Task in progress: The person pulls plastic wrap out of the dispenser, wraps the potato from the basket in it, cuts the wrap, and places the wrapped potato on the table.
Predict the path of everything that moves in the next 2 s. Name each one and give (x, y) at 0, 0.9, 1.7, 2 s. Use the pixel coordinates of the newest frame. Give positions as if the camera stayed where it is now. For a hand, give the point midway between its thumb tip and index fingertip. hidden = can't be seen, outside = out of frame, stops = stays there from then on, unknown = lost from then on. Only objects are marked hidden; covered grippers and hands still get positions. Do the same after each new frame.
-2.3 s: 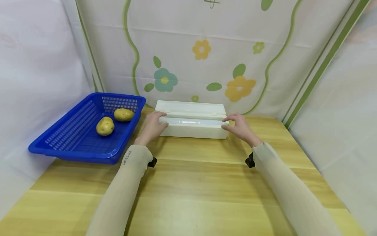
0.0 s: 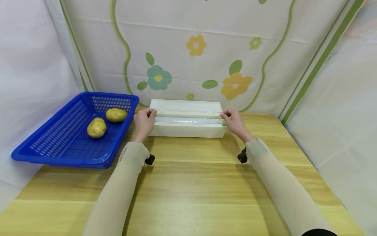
clear plastic wrap sheet: (188, 117) (190, 114) (191, 108) (191, 106)
left hand: (155, 111) (156, 104) (153, 91) (151, 88)
right hand: (221, 115) (225, 110) (231, 98) (233, 94)

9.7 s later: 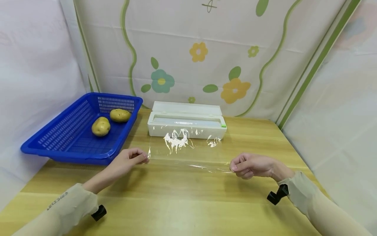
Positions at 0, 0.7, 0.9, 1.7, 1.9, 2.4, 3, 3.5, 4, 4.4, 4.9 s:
clear plastic wrap sheet: (188, 148) (187, 148) (187, 148) (187, 151) (187, 152) (187, 154) (186, 154) stops
left hand: (146, 158) (147, 153) (146, 155) (145, 164) (145, 168) (144, 174) (142, 177) (141, 180) stops
right hand: (237, 174) (233, 160) (230, 162) (230, 171) (230, 177) (232, 185) (229, 184) (226, 188) stops

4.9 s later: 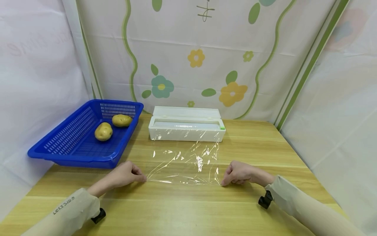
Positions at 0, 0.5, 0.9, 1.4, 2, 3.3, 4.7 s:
left hand: (144, 182) (145, 177) (146, 168) (154, 152) (161, 130) (109, 111) (107, 121)
right hand: (226, 187) (227, 185) (226, 164) (228, 130) (224, 129) stops

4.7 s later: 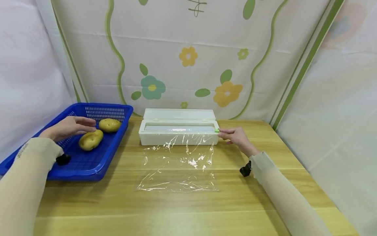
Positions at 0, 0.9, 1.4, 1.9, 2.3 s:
yellow potato: (91, 140) (94, 138) (99, 137) (95, 126) (99, 108)
left hand: (92, 127) (96, 133) (98, 134) (91, 121) (93, 106)

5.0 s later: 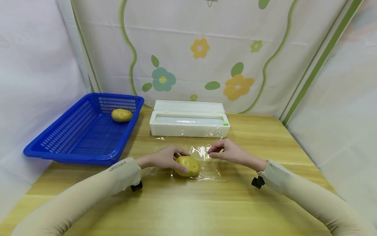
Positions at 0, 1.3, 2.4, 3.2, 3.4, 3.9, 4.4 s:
yellow potato: (187, 167) (186, 164) (186, 164) (185, 161) stops
left hand: (189, 166) (178, 169) (171, 181) (172, 171) (173, 170) (171, 167) (179, 162)
right hand: (209, 157) (192, 171) (190, 165) (188, 162) (187, 165) (187, 160) (187, 160)

